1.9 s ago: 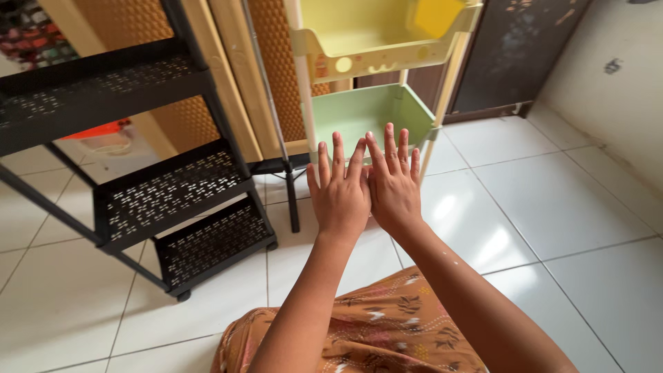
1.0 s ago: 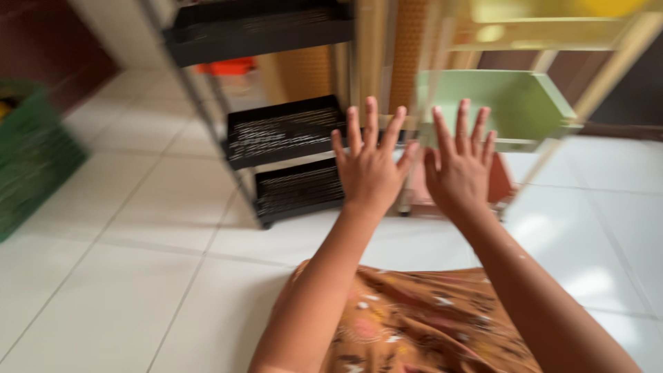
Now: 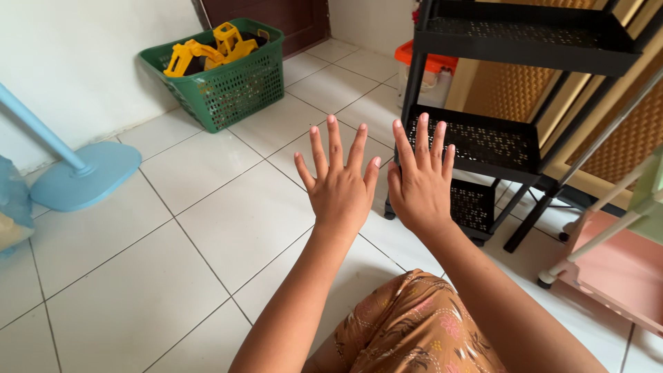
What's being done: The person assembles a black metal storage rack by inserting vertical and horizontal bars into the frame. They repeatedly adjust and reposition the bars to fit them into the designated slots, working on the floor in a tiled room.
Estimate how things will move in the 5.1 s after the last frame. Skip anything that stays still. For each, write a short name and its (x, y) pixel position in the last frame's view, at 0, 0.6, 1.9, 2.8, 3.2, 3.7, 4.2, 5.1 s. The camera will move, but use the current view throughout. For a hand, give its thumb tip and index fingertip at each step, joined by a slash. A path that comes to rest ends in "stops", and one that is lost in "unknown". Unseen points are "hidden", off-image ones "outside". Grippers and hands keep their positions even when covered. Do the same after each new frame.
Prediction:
black four-tier wheeled storage rack: (495, 93) (495, 93) (455, 86) (461, 81) stops
pastel multicolored wheeled storage cart: (637, 228) (637, 228) (637, 228) (637, 228) (637, 228) outside outside outside
left hand: (377, 161)/(364, 127) (441, 145)/(435, 114) (436, 143)/(428, 150) (489, 157)/(492, 151) outside outside outside outside
right hand: (394, 167)/(398, 125) (438, 150)/(449, 115) (443, 151)/(441, 146) (499, 168)/(500, 144) outside outside outside outside

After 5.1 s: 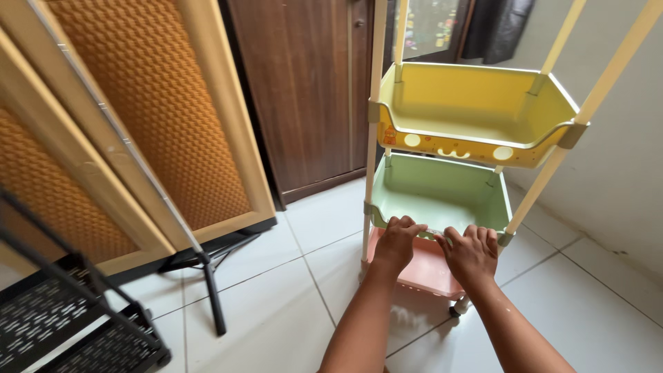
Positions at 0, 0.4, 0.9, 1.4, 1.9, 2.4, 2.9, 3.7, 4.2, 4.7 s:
black four-tier wheeled storage rack: (36, 306) (36, 306) (36, 306) (36, 306) (36, 306) outside outside outside outside (19, 335)
pastel multicolored wheeled storage cart: (458, 150) (502, 153) (383, 280) stops
left hand: (405, 239)/(424, 228) (440, 243)/(456, 226) (403, 240)/(401, 226) (212, 281)/(205, 265) (85, 334)/(77, 327) (80, 353)/(83, 347) (85, 359)/(90, 358) outside/(114, 363) outside/(125, 359) outside/(152, 365)
right hand: (436, 238)/(450, 239) (471, 242)/(481, 237) (405, 238)/(410, 215) (216, 284)/(208, 258) (127, 326)/(100, 304) (126, 329)/(109, 309) (131, 352)/(118, 322) (127, 331)/(125, 303) (154, 330)/(146, 298) (170, 270)/(159, 242)

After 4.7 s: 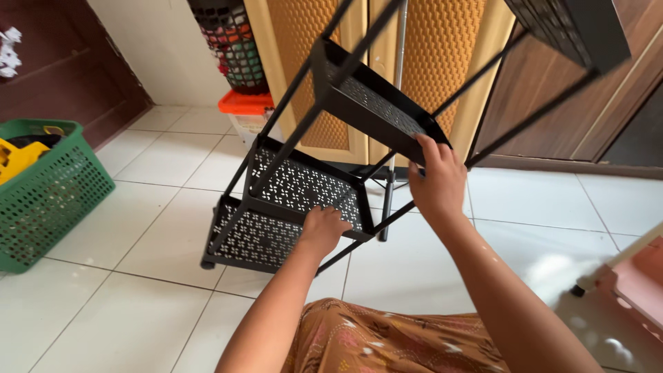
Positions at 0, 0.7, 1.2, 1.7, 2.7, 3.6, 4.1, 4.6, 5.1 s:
black four-tier wheeled storage rack: (347, 150) (396, 203) (385, 222) (379, 229) (371, 235) (377, 233) (388, 234) (384, 234) (384, 240)
left hand: (334, 228)/(345, 230) (358, 257)/(355, 253) (341, 273)/(339, 265) (384, 282)/(387, 284) (438, 244)/(433, 238) (416, 253)/(409, 248) (425, 250)/(418, 242) (429, 247)/(422, 241) (445, 247)/(432, 245)
right hand: (411, 163)/(418, 136) (444, 252)/(453, 240) (421, 275)/(429, 266) (420, 275)/(433, 282) (445, 248)/(452, 218) (427, 250)/(438, 221) (433, 237)/(433, 211) (436, 236)/(443, 211) (449, 241)/(456, 214)

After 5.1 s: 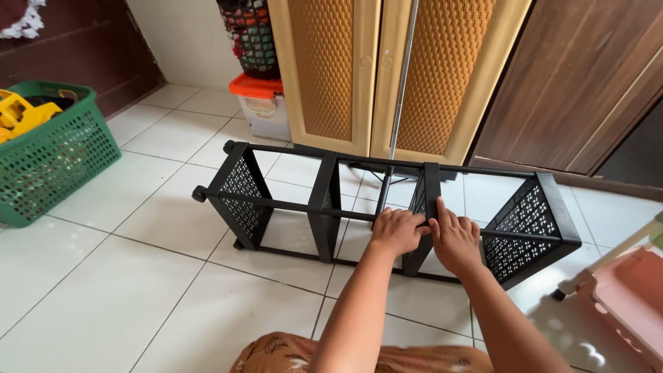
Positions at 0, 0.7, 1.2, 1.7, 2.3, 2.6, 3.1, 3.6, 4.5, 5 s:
black four-tier wheeled storage rack: (375, 214) (373, 215) (365, 233) (371, 241) (365, 254) (364, 253) (348, 265) (345, 262) stops
left hand: (428, 227)/(417, 225) (429, 234)/(418, 229) (423, 240)/(407, 239) (411, 252)/(383, 253) (394, 199)/(389, 184) (405, 197)/(396, 189) (394, 200)/(388, 202) stops
right hand: (433, 222)/(442, 199) (433, 226)/(442, 203) (427, 234)/(436, 216) (426, 236)/(445, 218) (420, 205)/(433, 183) (416, 202)/(426, 185) (399, 209)/(408, 193) (402, 207)/(408, 195) (406, 204)/(408, 195) (407, 203)/(408, 196)

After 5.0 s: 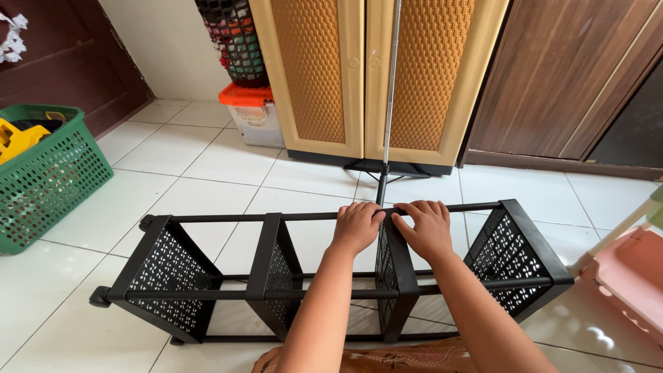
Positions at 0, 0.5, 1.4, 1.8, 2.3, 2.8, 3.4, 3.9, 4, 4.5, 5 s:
left hand: (383, 214)/(379, 210) (386, 219)/(378, 209) (387, 198)/(376, 217) (385, 204)/(376, 216) (383, 216)/(374, 215) (384, 202)/(377, 220) (386, 205)/(377, 217) (385, 229)/(374, 218) (385, 229)/(373, 218) (386, 227)/(373, 219) (374, 208)/(371, 220)
right hand: (396, 216)/(397, 207) (396, 216)/(398, 206) (396, 216)/(398, 206) (396, 216)/(397, 207) (397, 217)/(397, 208) (397, 216)/(402, 208) (398, 214)/(401, 209) (404, 238)/(395, 206) (405, 238)/(394, 206) (402, 236)/(395, 206) (383, 228)/(381, 212)

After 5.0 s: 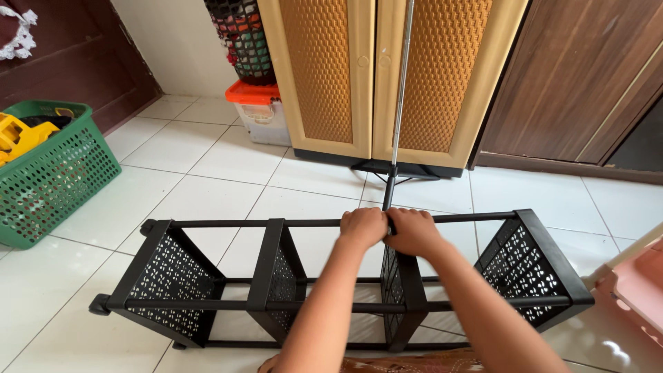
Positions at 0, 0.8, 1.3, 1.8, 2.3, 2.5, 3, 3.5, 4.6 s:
black four-tier wheeled storage rack: (342, 288) (340, 288) (340, 289) (342, 290) (348, 279) (346, 277) (344, 278) (345, 279) (354, 269)
left hand: (382, 214)/(378, 225) (382, 214)/(377, 229) (382, 212)/(375, 228) (391, 276)/(380, 290) (401, 265)/(388, 285) (400, 262)/(386, 283) (394, 266)/(380, 288) (396, 269)/(382, 290) (288, 246)/(279, 229)
right hand: (391, 235)/(389, 218) (386, 231)/(385, 226) (386, 234)/(386, 221) (406, 287)/(401, 261) (406, 272)/(402, 259) (409, 282)/(405, 260) (408, 294)/(402, 276) (408, 295)/(403, 276) (311, 279)/(324, 274)

